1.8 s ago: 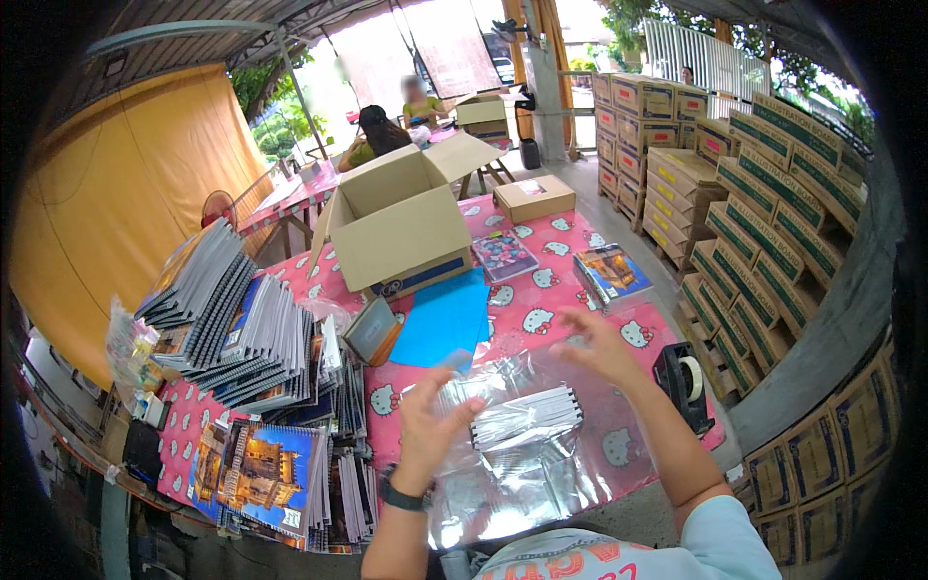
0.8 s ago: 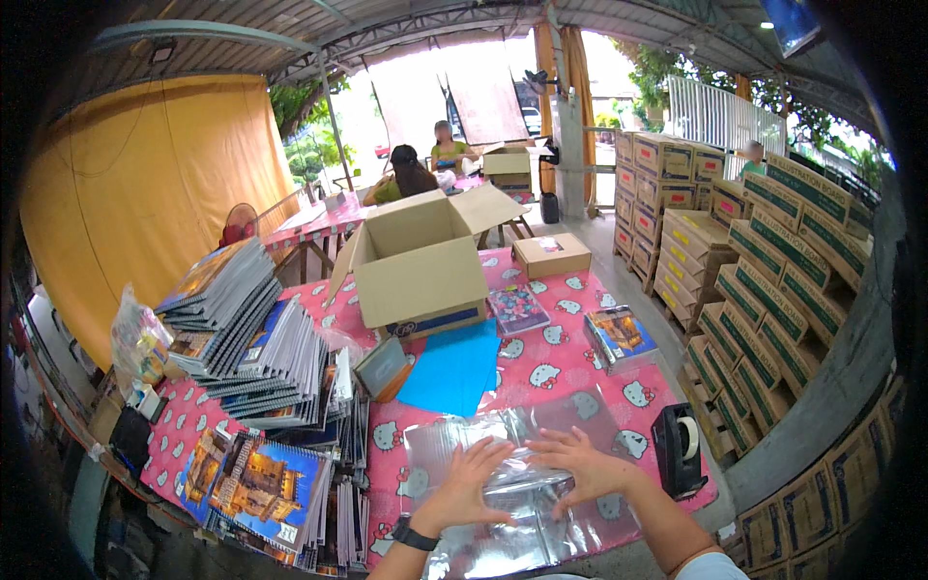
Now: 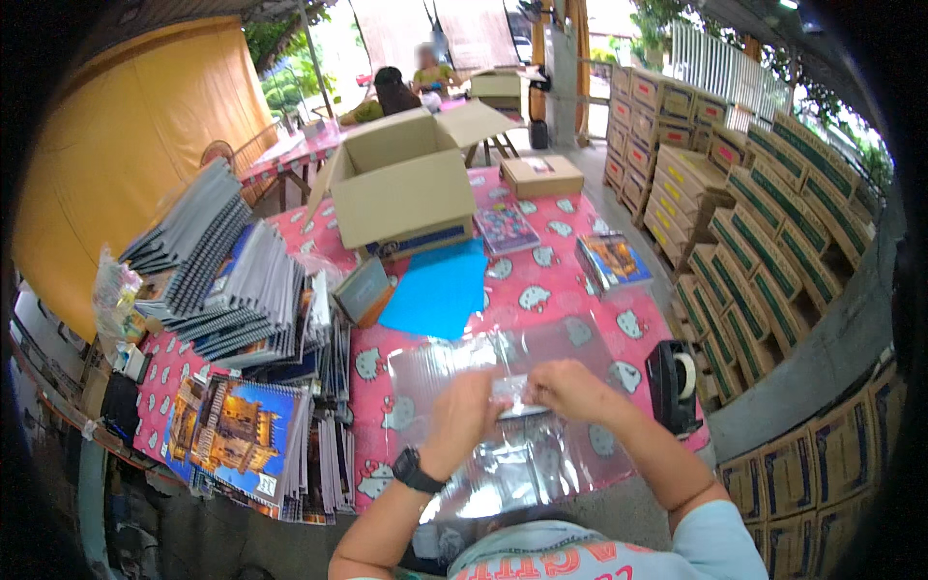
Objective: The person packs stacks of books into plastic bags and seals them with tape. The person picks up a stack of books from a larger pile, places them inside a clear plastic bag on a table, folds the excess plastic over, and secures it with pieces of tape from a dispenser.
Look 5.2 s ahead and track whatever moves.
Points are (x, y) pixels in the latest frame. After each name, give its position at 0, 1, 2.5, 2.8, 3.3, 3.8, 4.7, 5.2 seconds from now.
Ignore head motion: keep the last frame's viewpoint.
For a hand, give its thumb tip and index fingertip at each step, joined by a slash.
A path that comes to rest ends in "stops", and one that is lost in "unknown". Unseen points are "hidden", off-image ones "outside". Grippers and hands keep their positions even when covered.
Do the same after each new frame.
stack of spiral notebooks: (516, 406) (502, 413) (504, 408) (505, 412) (560, 341) (620, 244) stops
clear plastic wrap: (513, 396) (502, 423) (504, 412) (505, 412) (568, 333) (622, 253) stops
left hand: (503, 396)/(494, 383) (498, 468)/(482, 460) (499, 459)/(463, 428) (496, 452)/(465, 431) (532, 397)/(531, 362) (550, 330)/(555, 295) (200, 492)/(190, 486) (277, 502)/(224, 486)
right hand: (532, 403)/(534, 392) (515, 457)/(527, 449) (513, 462)/(526, 448) (518, 438)/(525, 396) (625, 341)/(593, 348) (648, 259)/(642, 263) (340, 412)/(342, 375) (271, 436)/(309, 408)

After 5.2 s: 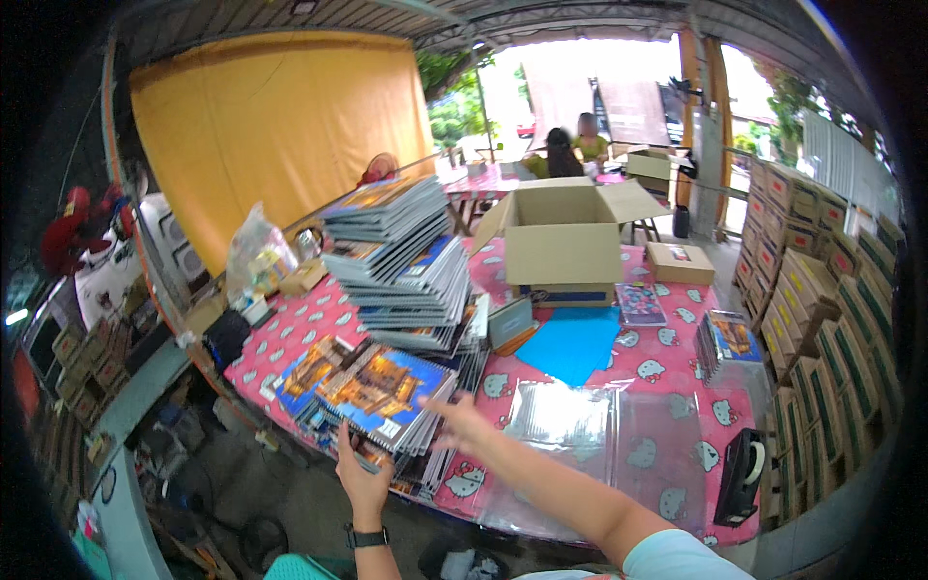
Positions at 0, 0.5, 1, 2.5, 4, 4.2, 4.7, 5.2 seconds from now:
stack of spiral notebooks: (386, 394) (416, 414) (574, 441) (619, 451) (636, 430) (636, 430) (636, 430) (618, 435)
clear plastic wrap: (594, 457) (594, 457) (594, 457) (594, 457) (651, 465) (640, 457) (627, 472) (608, 470)
left hand: (384, 457)/(341, 426) (421, 465)/(373, 432) (547, 482)/(524, 434) (603, 443)/(594, 451) (644, 457)/(640, 462) (643, 455)/(639, 460) (597, 388)/(576, 373) (607, 465)/(569, 434)
right hand: (415, 400)/(446, 397) (458, 434)/(460, 431) (607, 471)/(628, 417) (681, 460)/(692, 456) (699, 469)/(710, 463) (668, 485)/(678, 472) (607, 532)/(602, 519) (633, 563)/(643, 533)

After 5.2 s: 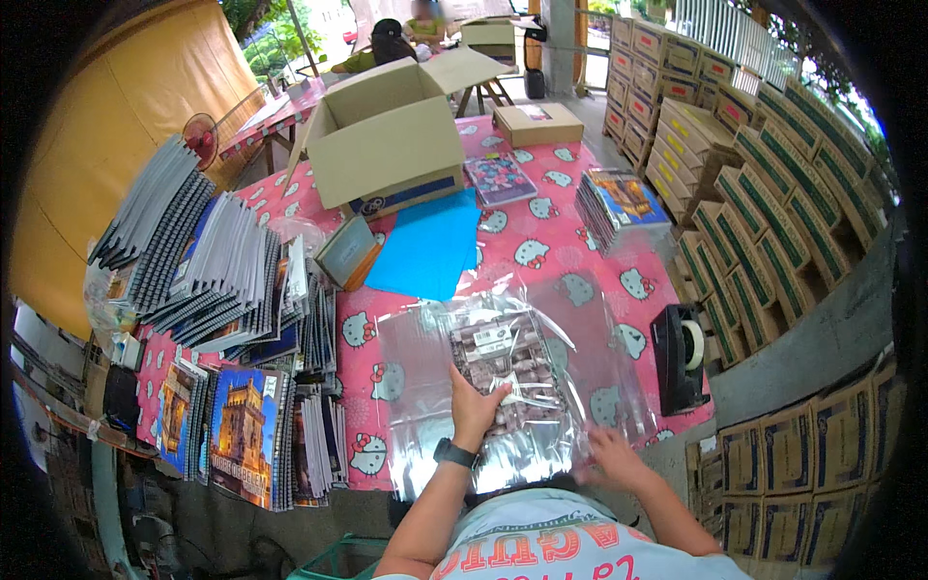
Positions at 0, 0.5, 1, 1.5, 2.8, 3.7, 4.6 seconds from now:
left hand: (509, 386)/(453, 362) (490, 388)/(450, 362) (484, 378)/(458, 365) (410, 385)/(398, 374) (467, 372)/(456, 350) (494, 391)/(486, 375) (462, 421)/(456, 367)
right hand: (584, 480)/(582, 445) (539, 367)/(543, 359) (505, 399)/(508, 362) unknown

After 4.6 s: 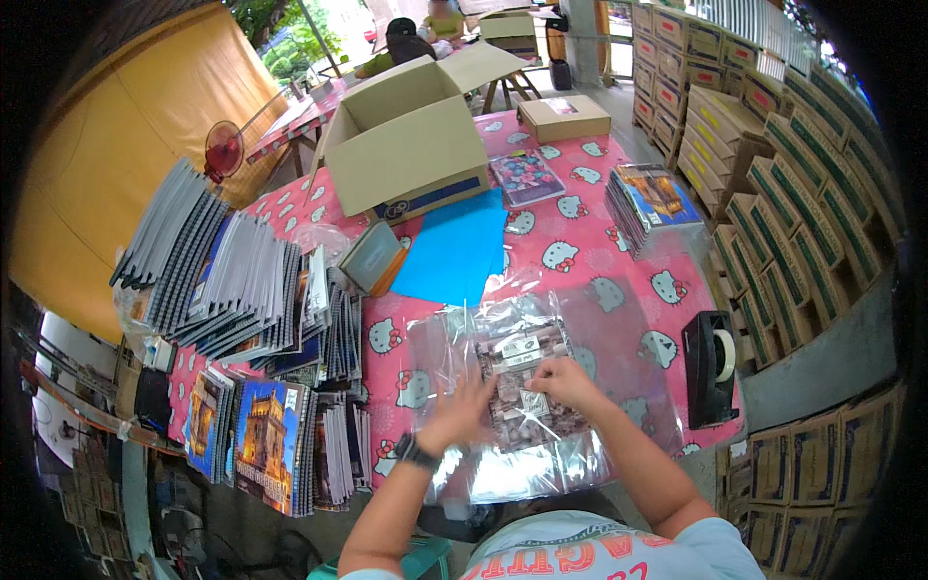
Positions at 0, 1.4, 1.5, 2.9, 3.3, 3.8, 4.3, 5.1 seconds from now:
clear plastic wrap: (522, 391) (533, 398) (533, 399) hidden (534, 394) (537, 388) (542, 391) (539, 397)
piece of clear tape: hidden hidden hidden (727, 386) (630, 418) (544, 368) (544, 375) hidden
left hand: (484, 431)/(479, 376) (523, 414)/(510, 359) (524, 414)/(510, 358) unknown
right hand: (527, 385)/(539, 387) (538, 426)/(519, 363) (537, 426)/(518, 362) (734, 400)/(747, 386) (628, 420)/(635, 410) (536, 383)/(556, 365) (538, 385)/(552, 368) (595, 492)/(601, 487)

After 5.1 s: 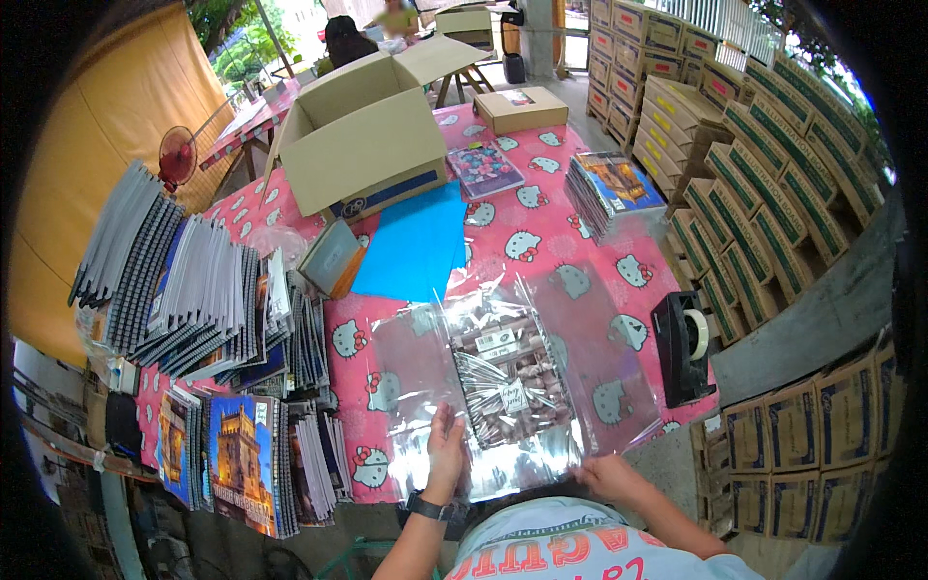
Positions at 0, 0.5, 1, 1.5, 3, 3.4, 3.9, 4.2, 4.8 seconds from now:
left hand: (466, 420)/(443, 400) (492, 408)/(466, 386) (473, 356)/(454, 337) (472, 339)/(465, 332) (469, 341)/(461, 347) (495, 356)/(489, 331) (463, 341)/(452, 344) (465, 338)/(465, 346) (470, 338)/(469, 347)
right hand: (580, 477)/(584, 472) (537, 395)/(558, 370) (530, 322)/(535, 312) (513, 326)/(515, 328) (492, 335)/(489, 329) (514, 361)/(510, 343) (519, 316)/(523, 320) (518, 317)/(515, 324) (513, 322)/(514, 327)

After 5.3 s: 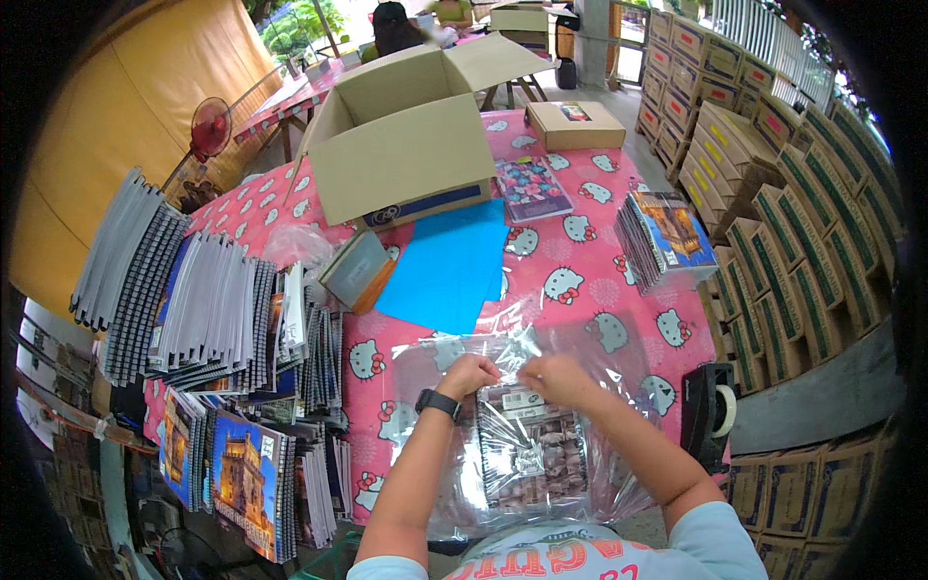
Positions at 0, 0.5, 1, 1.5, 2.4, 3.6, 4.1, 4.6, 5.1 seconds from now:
stack of spiral notebooks: (531, 445) (531, 445) (531, 445) (535, 438) (519, 455) (509, 426) (514, 445) stops
clear plastic wrap: (528, 432) (529, 432) (533, 431) (534, 434) (519, 447) (509, 423) (510, 440) (512, 433) (515, 430)
left hand: (497, 380)/(494, 376) (508, 387)/(511, 378) (503, 391)/(500, 381) (509, 443)/(473, 412) (457, 456)/(462, 418) (481, 470)/(468, 438) (480, 479)/(437, 449) (462, 409)/(450, 385) (477, 403)/(469, 382)
right hand: (526, 375)/(531, 374) (529, 352)/(527, 345) (515, 357)/(516, 352) (564, 430)/(573, 404) (578, 468)/(566, 400) (558, 462)/(561, 414) (605, 465)/(626, 434) (550, 381)/(554, 361) (532, 380)/(538, 353)

